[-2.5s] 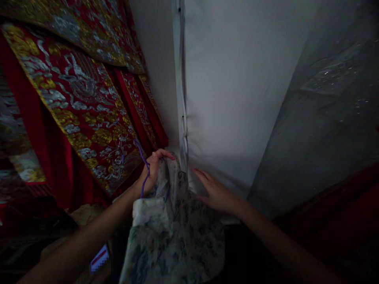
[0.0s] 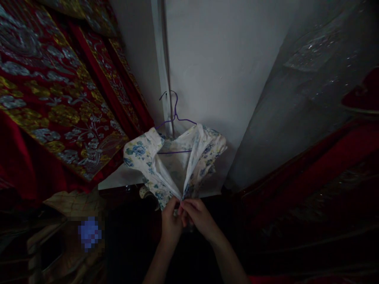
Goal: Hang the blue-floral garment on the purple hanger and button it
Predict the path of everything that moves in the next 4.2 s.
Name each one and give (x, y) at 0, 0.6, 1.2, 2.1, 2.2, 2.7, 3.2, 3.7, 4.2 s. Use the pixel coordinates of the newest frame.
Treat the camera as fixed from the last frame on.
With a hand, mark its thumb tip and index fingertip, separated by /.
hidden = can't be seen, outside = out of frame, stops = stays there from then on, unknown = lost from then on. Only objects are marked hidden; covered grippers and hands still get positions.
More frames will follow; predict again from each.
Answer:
white top with blue floral print: (176, 166) (177, 162) (181, 163) (194, 163) (194, 166) (175, 193) (162, 198) (188, 204) (178, 190)
left hand: (183, 207)/(185, 207) (184, 187)/(183, 181) (165, 143)/(164, 138) (155, 178)/(158, 179) (156, 180)/(155, 181) (145, 176)/(148, 178) (186, 194)/(189, 198) (177, 191)/(183, 181) (161, 198)/(157, 206)
right hand: (180, 199)/(179, 212) (187, 142)/(184, 151) (184, 152)/(182, 162) (166, 196)/(166, 211) (180, 190)/(180, 206) (182, 206)/(184, 216) (183, 189)/(173, 188) (186, 190)/(178, 177) (184, 144)/(183, 145)

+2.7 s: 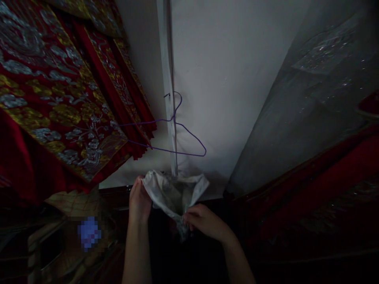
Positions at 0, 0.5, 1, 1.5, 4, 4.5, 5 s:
white top with blue floral print: (176, 197) (161, 203) (189, 210) (178, 194) (205, 162) (149, 215) (173, 165)
purple wire hanger: (169, 134) (169, 134) (169, 134) (169, 134) (201, 102) (132, 180) (160, 112)
left hand: (145, 179)/(148, 181) (187, 201)/(190, 204) (177, 195)/(183, 186) (161, 202)/(157, 210) (157, 119)/(160, 114) (129, 182)/(122, 196) (163, 159)/(164, 145)
right hand: (183, 211)/(185, 222) (184, 193)/(173, 192) (188, 196)/(179, 181) (185, 146)/(184, 147) (250, 148)/(248, 148) (200, 167)/(197, 158) (217, 106)/(215, 114)

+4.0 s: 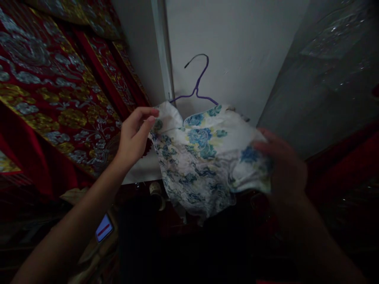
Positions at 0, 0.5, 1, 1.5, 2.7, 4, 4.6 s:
white top with blue floral print: (204, 158) (151, 208) (175, 161) (185, 165) (181, 168) (199, 158) (185, 176)
purple wire hanger: (195, 99) (136, 175) (160, 111) (176, 132) stops
left hand: (156, 117)/(160, 112) (131, 178)/(125, 191) (165, 156)/(165, 142) (188, 190)/(190, 190) (184, 140)/(171, 113) (188, 162)/(186, 148) (156, 152)/(148, 143)
right hand: (249, 142)/(248, 142) (201, 163)/(198, 154) (217, 101)/(216, 110) (232, 146)/(237, 143) (197, 152)/(200, 135) (253, 101)/(253, 111) (224, 182)/(220, 179)

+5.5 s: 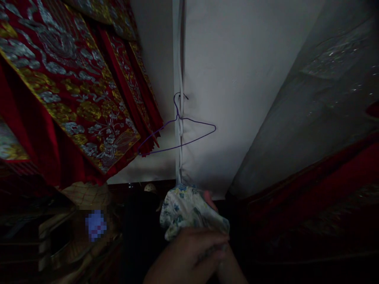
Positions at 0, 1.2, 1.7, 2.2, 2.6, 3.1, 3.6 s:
white top with blue floral print: (191, 211) (174, 196) (174, 191) (186, 196) (182, 195) (175, 183) (176, 176)
purple wire hanger: (179, 130) (179, 130) (179, 130) (179, 130) (179, 130) (179, 130) (187, 125)
right hand: (199, 194)/(188, 206) (201, 162)/(198, 162) (201, 159)/(197, 161) (204, 157)/(201, 159) (204, 154)/(203, 157) (204, 151)/(202, 154) (213, 140)/(213, 125)

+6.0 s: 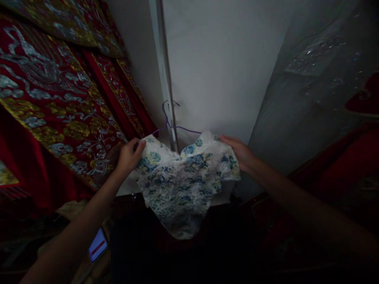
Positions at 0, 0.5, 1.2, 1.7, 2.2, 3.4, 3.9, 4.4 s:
white top with blue floral print: (184, 180) (148, 234) (138, 230) (151, 237) (178, 191) (171, 188) (170, 186) (167, 187)
purple wire hanger: (175, 131) (124, 176) (140, 185) (137, 214) (181, 155) (169, 142) stops
left hand: (143, 143)/(143, 149) (132, 141)/(146, 151) (169, 185)/(173, 168) (168, 177)/(184, 163) (142, 172)/(152, 174) (145, 202)/(149, 200) (169, 206)/(168, 202) (156, 209)/(150, 206)
right hand: (219, 133)/(209, 141) (185, 244)/(162, 224) (193, 186)/(185, 162) (193, 205)/(185, 188) (224, 172)/(225, 153) unknown

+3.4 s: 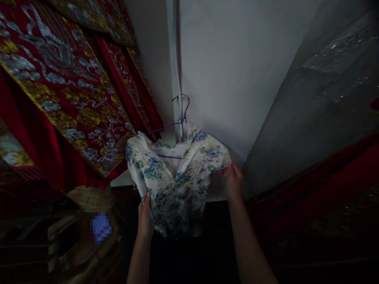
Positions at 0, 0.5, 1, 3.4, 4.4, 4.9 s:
white top with blue floral print: (175, 180) (174, 178) (172, 179) (175, 167) (188, 215) (188, 227)
left hand: (150, 191)/(153, 190) (173, 197)/(171, 193) (160, 198)/(154, 196) (130, 171)/(133, 161) (177, 183)/(170, 166) (167, 225)/(164, 230)

